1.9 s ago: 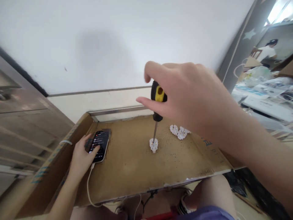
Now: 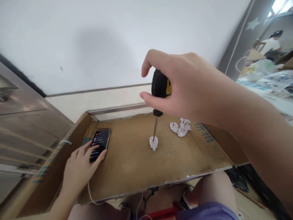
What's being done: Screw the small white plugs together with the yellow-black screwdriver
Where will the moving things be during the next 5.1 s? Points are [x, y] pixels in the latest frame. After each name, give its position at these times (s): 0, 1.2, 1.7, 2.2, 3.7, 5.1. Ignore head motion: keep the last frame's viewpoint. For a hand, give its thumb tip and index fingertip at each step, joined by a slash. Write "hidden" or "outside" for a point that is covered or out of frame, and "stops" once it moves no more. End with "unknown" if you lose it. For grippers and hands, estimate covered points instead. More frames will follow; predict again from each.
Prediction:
yellow-black screwdriver: [158, 105] hidden [153, 106] [150, 111] [149, 110] [155, 107]
left hand: [104, 152]/[101, 147] [154, 141]/[157, 140] [154, 141]/[156, 139] [154, 141]/[156, 139] [105, 125]/[102, 124] [156, 142]/[157, 138]

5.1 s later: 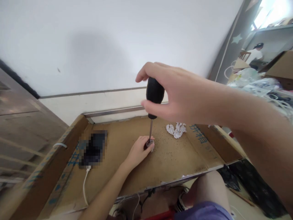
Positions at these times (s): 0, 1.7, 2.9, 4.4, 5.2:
left hand: [153, 144]/[154, 140] [94, 155]/[89, 147] [95, 150]/[88, 141] [92, 147]/[88, 139] [139, 143]/[136, 132]
right hand: [144, 102]/[140, 87] [145, 105]/[141, 91] [143, 111]/[129, 94] [145, 114]/[130, 101] [144, 108]/[133, 95]

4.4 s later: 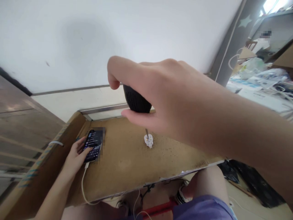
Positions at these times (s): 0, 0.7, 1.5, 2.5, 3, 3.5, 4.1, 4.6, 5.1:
yellow-black screwdriver: [142, 111] [142, 106] [139, 103] [142, 105] [152, 104] [198, 114] [170, 144] stops
small white plug: [149, 141] [149, 141] [149, 140] [148, 141] [148, 140] [144, 134] [142, 132] [138, 128] [137, 126]
left hand: [90, 144]/[85, 137] [137, 140]/[134, 129] [153, 138]/[154, 136] [152, 138]/[154, 136] [154, 142]/[155, 137] [148, 137]/[144, 128] [146, 134]/[142, 130] [141, 129]/[139, 124] [101, 144]/[95, 142]
right hand: [136, 110]/[117, 95] [135, 103]/[122, 88] [127, 92]/[118, 81] [136, 101]/[124, 84] [144, 94]/[143, 76] [197, 118]/[212, 111] [178, 158]/[176, 152] stops

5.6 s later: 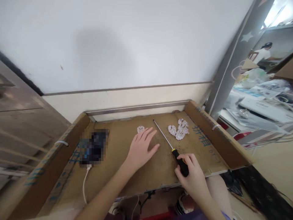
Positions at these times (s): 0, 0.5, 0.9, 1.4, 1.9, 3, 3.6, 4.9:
yellow-black screwdriver: [174, 150] [173, 150] [172, 148] [172, 147] [172, 147] hidden [191, 133] [168, 119]
small white plug: [172, 130] [172, 130] [172, 130] [173, 129] [161, 135] [156, 146] [157, 149] [158, 150]
left hand: [154, 142]/[153, 130] [139, 137]/[146, 129] [141, 134]/[145, 131] [177, 133]/[173, 125] [163, 134]/[162, 130] [160, 152]/[159, 141] [161, 155]/[160, 144] [160, 149]/[160, 143]

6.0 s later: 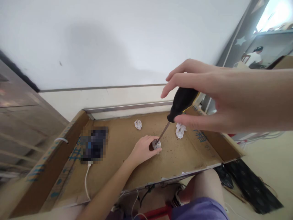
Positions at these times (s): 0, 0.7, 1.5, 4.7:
yellow-black screwdriver: [174, 114] [174, 117] [174, 120] [180, 119]
small white plug: [157, 145] [157, 146] [158, 146] [167, 143]
left hand: [160, 149]/[159, 139] [159, 146]/[160, 140] [159, 147]/[159, 140] [99, 147]/[90, 135]
right hand: [179, 110]/[164, 98] [184, 113]/[166, 106] [184, 115]/[169, 114] [190, 115]/[175, 109]

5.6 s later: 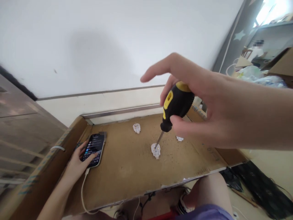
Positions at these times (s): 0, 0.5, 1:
right hand: [173, 119]/[144, 83] [175, 123]/[153, 103] [177, 126]/[156, 106]

